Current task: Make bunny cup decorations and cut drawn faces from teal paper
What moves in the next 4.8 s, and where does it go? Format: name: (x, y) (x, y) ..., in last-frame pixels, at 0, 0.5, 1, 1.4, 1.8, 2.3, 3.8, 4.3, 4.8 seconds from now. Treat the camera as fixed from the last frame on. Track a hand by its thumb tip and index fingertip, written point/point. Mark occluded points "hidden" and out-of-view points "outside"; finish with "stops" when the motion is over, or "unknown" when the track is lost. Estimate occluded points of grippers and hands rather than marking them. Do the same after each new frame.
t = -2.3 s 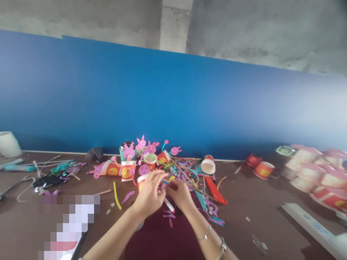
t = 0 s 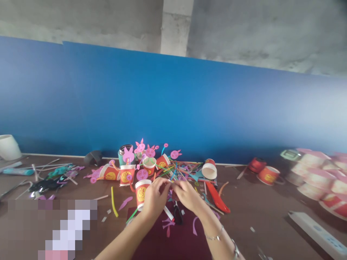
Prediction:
small pink paper circle: hidden hidden (161, 184) (163, 187) hidden hidden (172, 181) stops
left hand: (169, 184)/(171, 186) (169, 184)/(171, 188) (162, 172)/(167, 178) (163, 173)/(170, 178) unknown
right hand: (173, 184)/(174, 195) (173, 185)/(177, 193) (178, 176)/(176, 180) (175, 180)/(173, 181) (170, 186)/(168, 189) (168, 188)/(166, 186) (177, 180)/(175, 185) (174, 184)/(173, 187) (175, 180)/(175, 186)

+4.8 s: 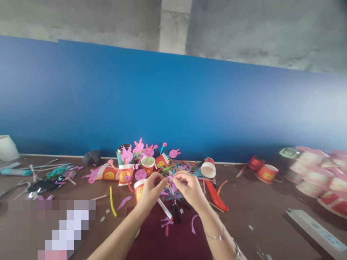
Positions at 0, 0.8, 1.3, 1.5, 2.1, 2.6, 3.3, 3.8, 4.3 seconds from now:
red paper cup with pink bunny face and straw arms: (140, 192) (140, 192) (140, 192) (140, 192) (145, 195) (146, 192) (158, 198) stops
left hand: (170, 177)/(165, 185) (165, 187)/(164, 192) (166, 195)/(165, 196) (167, 188)/(170, 184) (153, 179)/(151, 175) (149, 191)/(138, 184) (162, 201)/(147, 187) (161, 202)/(147, 186) (161, 204)/(146, 182)
right hand: (174, 179)/(174, 185) (172, 184)/(170, 190) (179, 176)/(178, 182) (177, 178)/(176, 186) (176, 176)/(178, 180) (178, 174)/(175, 171) (177, 176)/(176, 172) (177, 178)/(174, 175) (177, 180)/(175, 177)

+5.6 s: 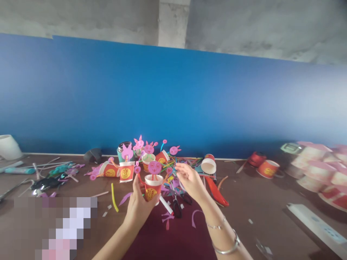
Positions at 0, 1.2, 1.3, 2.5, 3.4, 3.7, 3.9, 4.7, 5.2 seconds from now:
red paper cup with pink bunny face and straw arms: (153, 189) (146, 186) stops
small pink paper circle: (169, 170) (158, 167) stops
pink paper bunny ear: hidden (163, 198) hidden hidden (170, 185) (169, 186) (171, 186) stops
strip of white double-sided tape: hidden hidden hidden (172, 182) (180, 185) hidden hidden hidden hidden
left hand: (156, 192)/(137, 174) (163, 202)/(166, 186) (170, 203)/(174, 191) (170, 195)/(175, 191) (168, 186)/(171, 190) (168, 186)/(171, 190) (169, 188)/(173, 189) (168, 187)/(169, 177) (169, 189)/(169, 178)
right hand: (178, 175)/(174, 169) (172, 207)/(170, 209) (173, 198)/(172, 199) (176, 190)/(173, 191) (182, 187)/(179, 188) (175, 186)/(175, 189) (175, 186)/(174, 189) (172, 193)/(170, 198) (171, 193)/(169, 197)

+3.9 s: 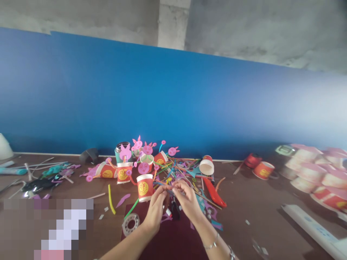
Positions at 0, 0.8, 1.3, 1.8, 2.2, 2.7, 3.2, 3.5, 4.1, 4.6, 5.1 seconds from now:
left hand: (168, 189)/(171, 191) (167, 189)/(167, 179) (167, 190)/(167, 179) (167, 190)/(168, 178) (171, 189)/(170, 195) (169, 190)/(169, 190) (169, 191)/(171, 194) (169, 191)/(171, 194) (168, 189)/(169, 191) (169, 196)/(171, 200) (147, 189)/(137, 174)
right hand: (173, 188)/(172, 190) (170, 195)/(168, 200) (170, 194)/(168, 199) (167, 196)/(167, 199) (172, 192)/(171, 197) (172, 191)/(170, 197) (172, 191)/(170, 197) (172, 192)/(171, 199) (177, 194)/(177, 200) (174, 191)/(173, 193) (174, 188)/(176, 186)

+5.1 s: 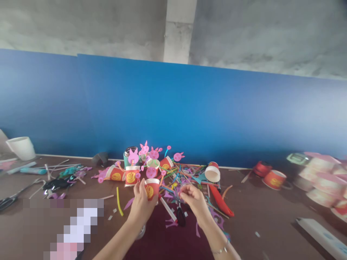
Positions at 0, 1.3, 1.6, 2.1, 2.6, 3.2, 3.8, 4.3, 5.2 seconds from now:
red paper cup with pink bunny face and straw arms: (152, 191) (164, 202) (164, 202) (163, 201) (153, 186) (153, 185) (153, 191) stops
pink paper bunny ear: (178, 193) (175, 174) (175, 174) (174, 173) hidden hidden hidden hidden hidden
left hand: (153, 193)/(143, 178) (160, 210)/(158, 187) (161, 210)/(158, 188) (162, 209)/(157, 187) (159, 189)/(142, 175) (158, 196)/(161, 189) (169, 203)/(170, 201) (173, 204)/(170, 210) (175, 200)/(178, 198)
right hand: (180, 193)/(181, 192) (177, 171)/(177, 171) (176, 172)/(177, 172) (176, 172)/(176, 165) (177, 190)/(173, 190) (179, 214)/(173, 211) (174, 206)/(172, 208) (188, 199)/(184, 201) (180, 199)/(176, 200)

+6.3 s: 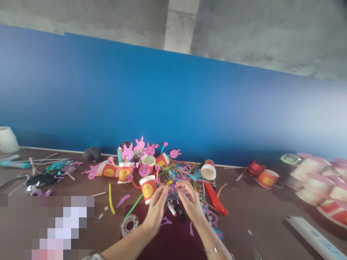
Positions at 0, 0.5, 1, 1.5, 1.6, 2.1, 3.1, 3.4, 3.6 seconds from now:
left hand: (169, 188)/(171, 193) (170, 189)/(173, 195) (164, 187)/(168, 182) (168, 190)/(173, 184) (168, 190)/(174, 185) (168, 191)/(176, 187) (168, 190)/(172, 184) (171, 191)/(171, 196) (170, 190)/(170, 194)
right hand: (179, 189)/(176, 189) (174, 192)/(174, 194) (172, 193)/(171, 197) (169, 196)/(168, 202) (168, 197)/(168, 202) (167, 197)/(167, 202) (168, 195)/(175, 192) (173, 193)/(178, 189) (173, 192)/(174, 196)

